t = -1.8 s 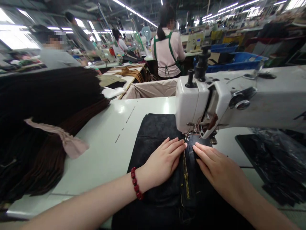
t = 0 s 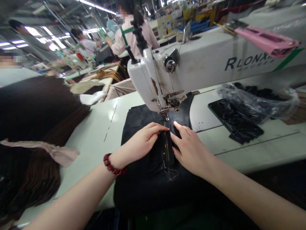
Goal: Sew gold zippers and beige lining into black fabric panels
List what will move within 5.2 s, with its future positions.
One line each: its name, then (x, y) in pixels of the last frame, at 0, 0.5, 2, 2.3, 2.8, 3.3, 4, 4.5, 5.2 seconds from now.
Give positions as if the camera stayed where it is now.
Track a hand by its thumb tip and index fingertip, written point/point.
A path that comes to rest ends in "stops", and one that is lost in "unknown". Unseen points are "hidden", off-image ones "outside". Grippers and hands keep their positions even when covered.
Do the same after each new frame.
black fabric panel with gold zipper pocket: (162, 161) (164, 163) (164, 164) (165, 165) (165, 165) (165, 168) (164, 165) (164, 166) (166, 164)
left hand: (158, 133)/(170, 130) (161, 140)/(172, 133) (156, 177)/(160, 161) (154, 172)/(155, 160) (137, 165)/(141, 158) (139, 171)/(143, 161) (142, 165)/(147, 159) (153, 173)/(148, 163) (164, 164)/(167, 156)
right hand: (172, 146)/(168, 133) (182, 167)/(176, 158) (178, 168)/(174, 161) (179, 164)/(175, 158) (180, 168)/(176, 161) (181, 169)/(175, 162) (181, 169)/(174, 160) (178, 164)/(175, 159) (180, 165)/(174, 159)

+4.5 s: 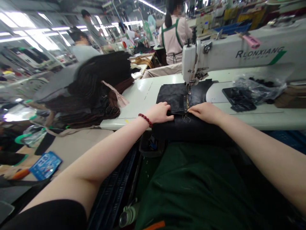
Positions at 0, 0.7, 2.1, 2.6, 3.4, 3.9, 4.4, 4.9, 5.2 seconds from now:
black fabric panel with gold zipper pocket: (181, 114) (183, 113) (181, 114) (181, 115) (182, 114) (181, 110) (181, 110) (182, 108) (182, 107)
left hand: (173, 116)/(171, 111) (182, 111)/(183, 110) (161, 113)/(164, 113) (180, 116)/(180, 116) (185, 114)/(185, 113) (181, 110)/(180, 111) (182, 111)/(182, 111) (185, 109)/(184, 109) (183, 108)/(181, 109)
right hand: (190, 112)/(188, 113) (191, 113)/(188, 113) (192, 116)/(187, 114) (188, 115)/(187, 113) (191, 115)/(191, 116) (192, 110)/(191, 112) (185, 110)/(185, 108) (194, 106)/(189, 102) (193, 100)/(187, 101)

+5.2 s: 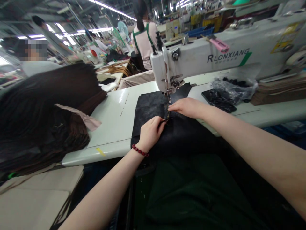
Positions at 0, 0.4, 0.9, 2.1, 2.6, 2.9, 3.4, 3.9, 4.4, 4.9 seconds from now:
black fabric panel with gold zipper pocket: (164, 121) (165, 121) (166, 122) (167, 123) (167, 124) (168, 125) (168, 127) (167, 127) (166, 128) (164, 131)
left hand: (165, 123)/(163, 124) (167, 124)/(165, 124) (170, 126)/(172, 121) (172, 123)/(170, 122) (172, 127)/(173, 126) (170, 131)/(174, 129) (169, 129)/(173, 126) (164, 133)/(175, 129) (164, 136)/(175, 129) (133, 150)/(139, 133)
right hand: (175, 111)/(169, 113) (173, 117)/(171, 118) (177, 120)/(171, 118) (173, 122)/(173, 119) (183, 124)/(172, 121) (183, 125)/(172, 121) (176, 128)/(173, 122) (176, 129)/(174, 124) (184, 134)/(173, 127) (182, 131)/(173, 130)

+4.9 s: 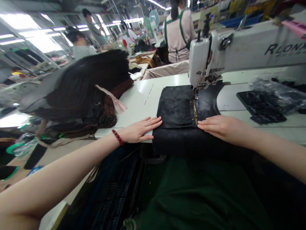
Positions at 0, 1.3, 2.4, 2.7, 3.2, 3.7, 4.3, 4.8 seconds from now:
left hand: (153, 138)/(162, 123) (147, 132)/(155, 127) (196, 123)/(198, 106) (196, 123)/(197, 108) (196, 123)/(198, 109) (196, 123)/(199, 110) (189, 127)/(199, 123) (188, 129)/(199, 122)
right hand: (208, 131)/(198, 128) (210, 139)/(199, 128) (209, 116)/(202, 110) (203, 116)/(199, 110) (211, 118)/(202, 116) (213, 134)/(201, 127) (209, 121)/(200, 117) (203, 112)/(197, 106)

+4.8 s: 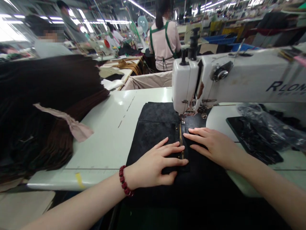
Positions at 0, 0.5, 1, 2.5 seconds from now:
black fabric panel with gold zipper pocket: (174, 164) (173, 152) (174, 142) (171, 128)
left hand: (174, 174)/(188, 163) (172, 164)/(187, 153) (171, 148)/(184, 140) (170, 125)/(179, 125)
right hand: (194, 145)/(185, 135) (193, 138)/(185, 131) (196, 139)/(188, 131) (195, 134)/(187, 125)

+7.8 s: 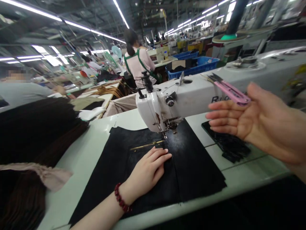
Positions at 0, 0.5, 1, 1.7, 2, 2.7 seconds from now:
left hand: (163, 165)/(172, 157) (164, 162)/(169, 159) (162, 163)/(171, 157) (163, 167)/(172, 160) (163, 165)/(172, 159) (172, 167)/(172, 161)
right hand: (244, 87)/(213, 107) (187, 167)/(178, 160) (175, 177)/(174, 172) (172, 141)/(174, 143) (184, 155)/(182, 153) (182, 195)/(178, 187)

